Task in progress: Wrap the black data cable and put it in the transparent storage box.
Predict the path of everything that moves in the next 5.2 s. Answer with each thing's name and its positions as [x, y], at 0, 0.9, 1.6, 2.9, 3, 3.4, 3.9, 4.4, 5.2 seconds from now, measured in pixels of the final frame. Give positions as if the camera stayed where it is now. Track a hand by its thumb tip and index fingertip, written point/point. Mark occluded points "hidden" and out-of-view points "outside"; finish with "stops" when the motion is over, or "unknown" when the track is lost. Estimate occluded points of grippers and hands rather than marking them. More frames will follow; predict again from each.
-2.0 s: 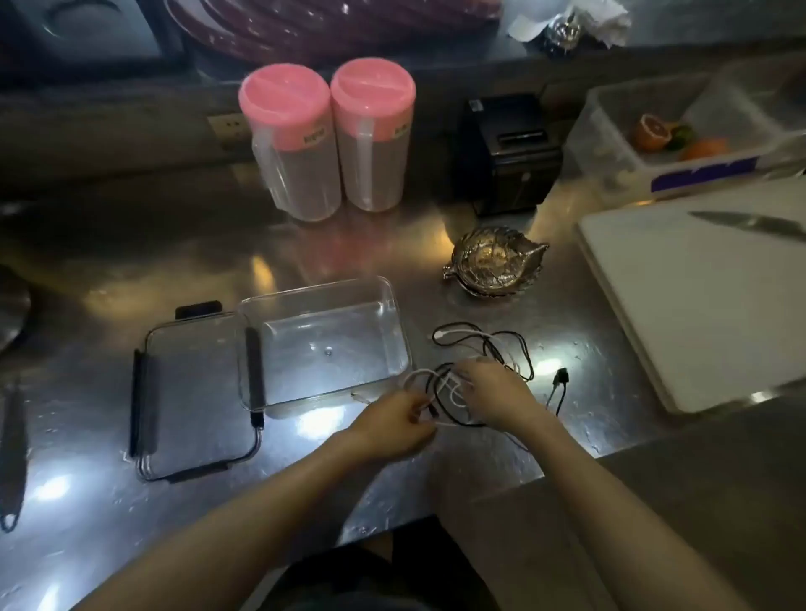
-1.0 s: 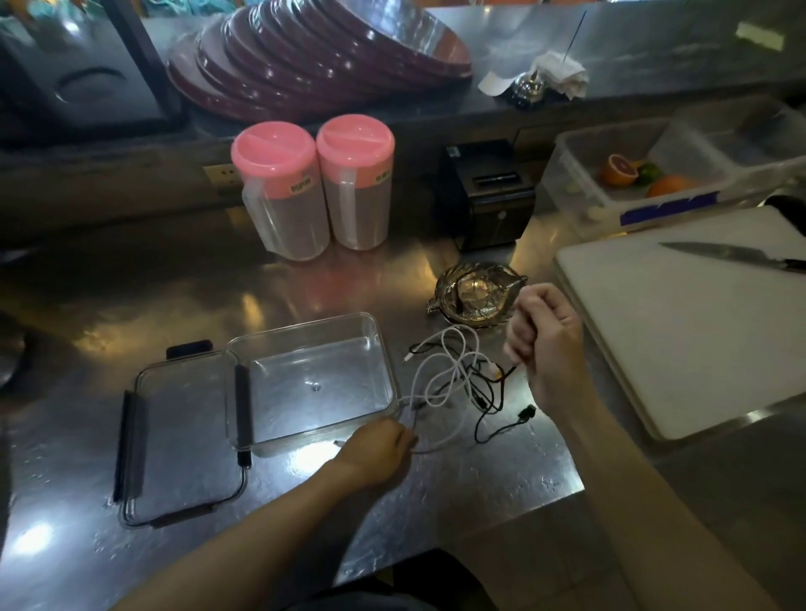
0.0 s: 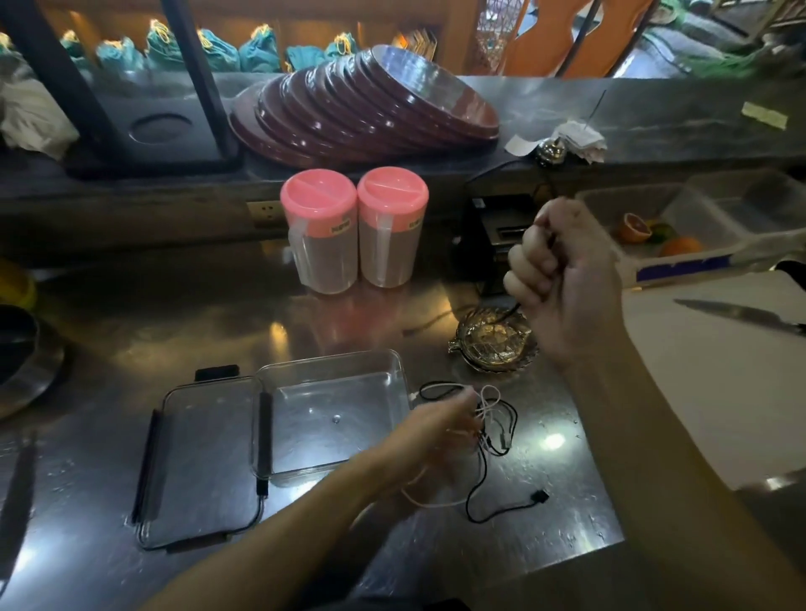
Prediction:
short black data cable: [508, 315] [335, 441] [286, 456] [267, 386] [257, 366] [245, 366] [302, 372] [270, 354] [332, 377]
white data cable: [463, 447] [244, 443] stops
left hand: [478, 390]/[488, 418] [260, 376]/[287, 371] [267, 342]/[294, 355] [238, 302]/[259, 312] [223, 293]/[246, 299] [224, 298]/[264, 305] [290, 352]/[308, 382] [273, 324]/[303, 344] [315, 350]/[349, 368]
right hand: [549, 204]/[545, 230] [430, 324]/[411, 337] [312, 380]/[294, 384] [267, 369]/[258, 398] [261, 376]/[252, 418] [261, 391]/[268, 431] [319, 357]/[350, 354] [268, 367]/[267, 395] [358, 353]/[357, 352]

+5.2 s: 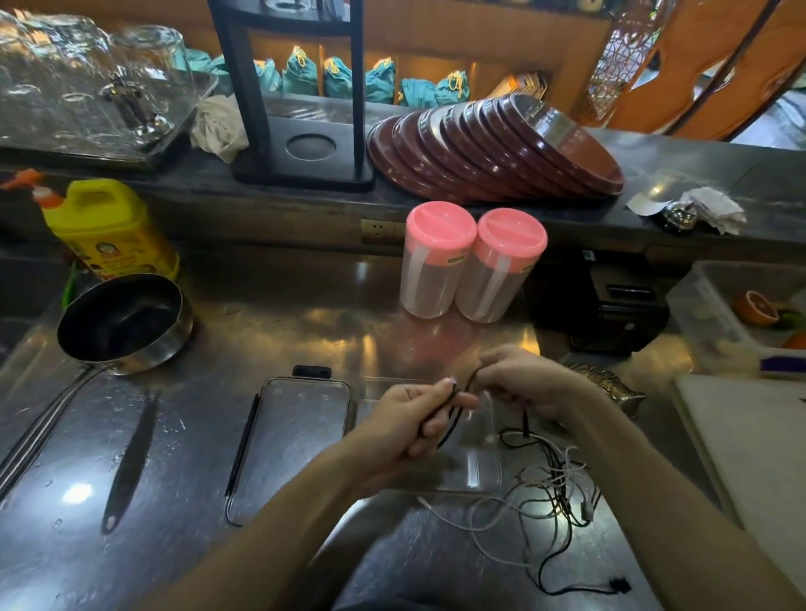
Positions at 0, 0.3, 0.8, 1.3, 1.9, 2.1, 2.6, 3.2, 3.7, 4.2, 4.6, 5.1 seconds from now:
short black data cable: [451, 409] [425, 382] [445, 368] [424, 386] [436, 389] [436, 392] [446, 405] [432, 420] [443, 423] [434, 426] [444, 431] [450, 424]
left hand: [448, 382]/[474, 406] [428, 368]/[444, 390] [433, 372]/[456, 385] [429, 348]/[449, 366] [418, 343]/[428, 368] [418, 349]/[428, 375] [435, 359]/[441, 390] [427, 373]/[431, 402] [439, 382]/[447, 408] [427, 390]/[433, 416] [435, 398]/[440, 426] [459, 394]/[447, 418]
right hand: [472, 390]/[474, 390] [435, 350]/[441, 367] [472, 354]/[460, 361] [414, 417]/[401, 433] [439, 421]/[436, 436] [435, 414]/[431, 422] [443, 410]/[439, 416] [439, 433]/[421, 421] [441, 417]/[446, 398] [443, 408]/[445, 406] [470, 393]/[463, 385] [454, 408]/[452, 418]

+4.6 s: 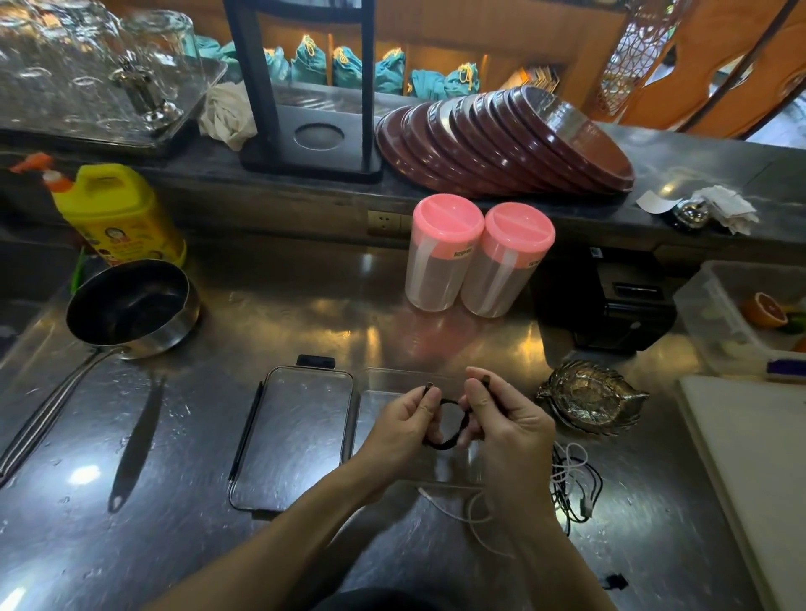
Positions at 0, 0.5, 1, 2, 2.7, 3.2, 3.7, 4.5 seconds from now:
short black data cable: [446, 422] [452, 416] [439, 408] [436, 416] [429, 421] [430, 412] [429, 410] [424, 432]
left hand: [437, 389]/[441, 417] [461, 386]/[449, 409] [442, 371]/[433, 398] [429, 385]/[434, 413] [415, 412]/[418, 422] [420, 399]/[415, 403] [422, 407]/[433, 407] [433, 411]/[426, 409]
right hand: [472, 385]/[465, 377] [456, 400]/[453, 410] [436, 419]/[429, 408] [440, 409]/[442, 398] [438, 418]/[434, 413] [438, 410]/[432, 419] [437, 408]/[433, 405] [432, 424]/[428, 427]

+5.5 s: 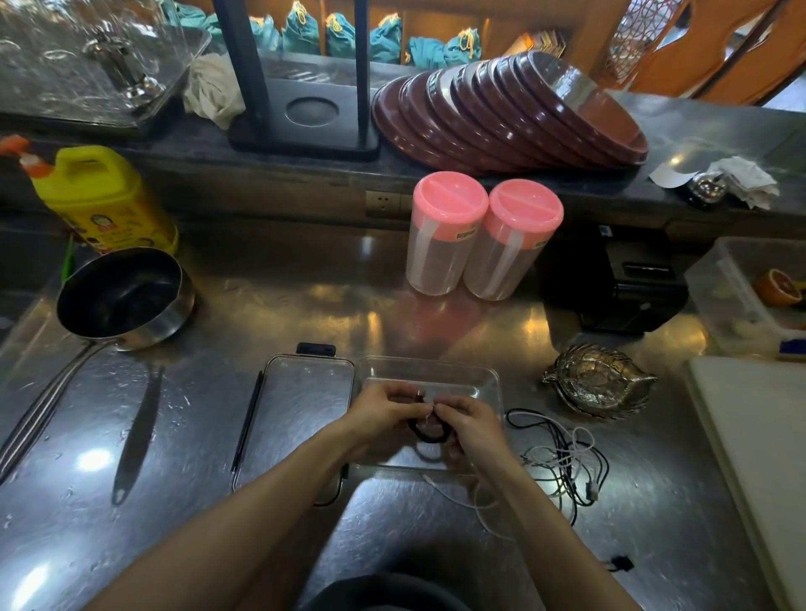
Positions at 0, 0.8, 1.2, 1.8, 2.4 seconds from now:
short black data cable: [429, 422] [416, 414] [404, 401] [381, 386] [376, 389]
long black data cable: [569, 465] [569, 465] [569, 465] [569, 465] [565, 508]
left hand: [427, 417]/[423, 405] [403, 420]/[399, 403] [384, 416]/[404, 395] [401, 425]/[398, 408] [454, 427]/[462, 420]
right hand: [438, 408]/[431, 405] [427, 419]/[425, 417] [417, 417]/[416, 419] [396, 412]/[395, 417] [490, 385]/[479, 383]

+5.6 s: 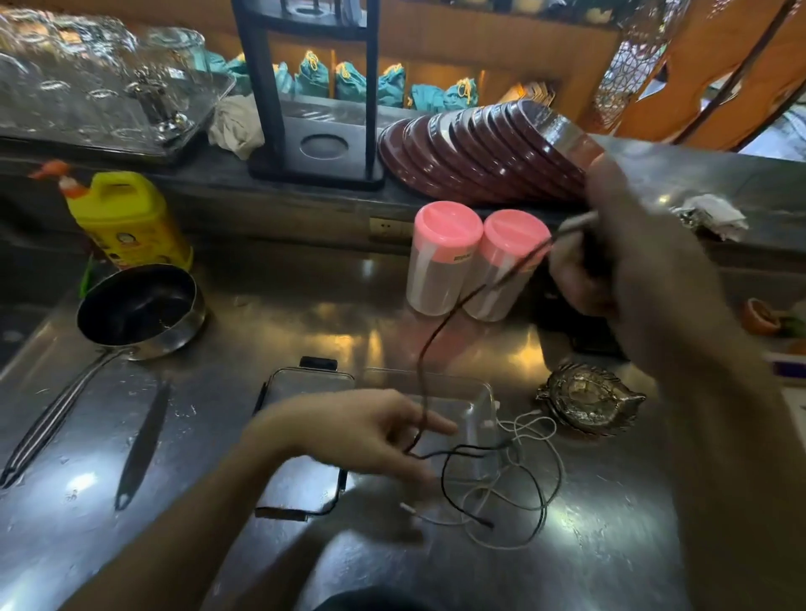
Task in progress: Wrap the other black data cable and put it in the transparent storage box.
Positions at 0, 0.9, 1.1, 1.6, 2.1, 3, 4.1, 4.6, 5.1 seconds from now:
long black data cable: hidden [433, 444] [428, 457] [429, 430] [430, 458] [403, 396] [418, 372] [428, 386] [414, 362]

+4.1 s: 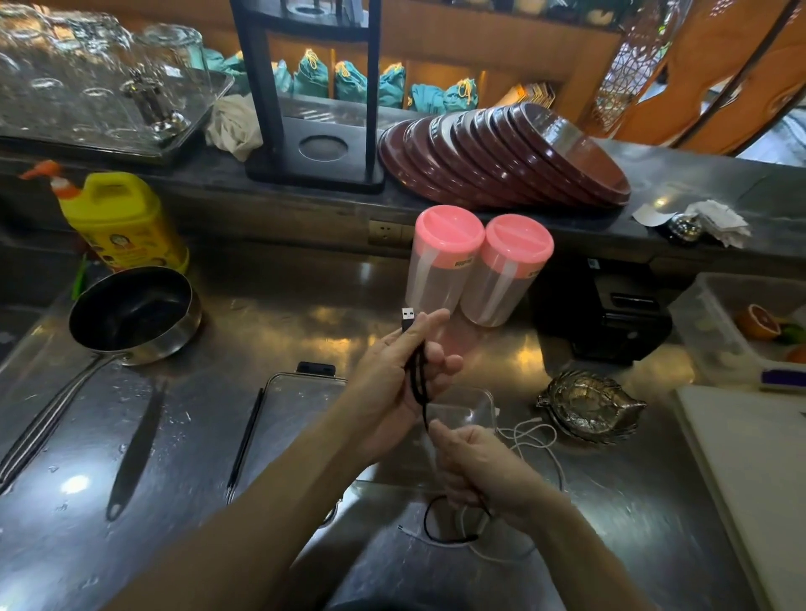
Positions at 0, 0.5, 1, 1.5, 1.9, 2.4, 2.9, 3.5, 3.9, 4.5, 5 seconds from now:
long black data cable: [419, 384] [430, 398] [417, 374] [453, 406] [426, 382] [430, 389] [462, 447] [450, 401] [460, 418] [442, 421] [441, 427]
left hand: [432, 316]/[451, 314] [442, 372]/[464, 385] [418, 321]/[449, 326] [462, 393]/[485, 415] [424, 354]/[441, 384] [421, 339]/[451, 345] [471, 405]/[493, 435] [437, 354]/[441, 380] [448, 364]/[444, 391] [436, 371]/[438, 397] [431, 383]/[434, 406]
right hand: [424, 423]/[457, 470] [455, 332]/[474, 343] [425, 415]/[423, 461] [464, 392]/[482, 409] [439, 386]/[434, 407] [444, 459]/[468, 499] [482, 383]/[479, 389] [531, 382]/[512, 375] [466, 408]/[456, 413] [437, 421]/[445, 392] [472, 382]/[473, 378]

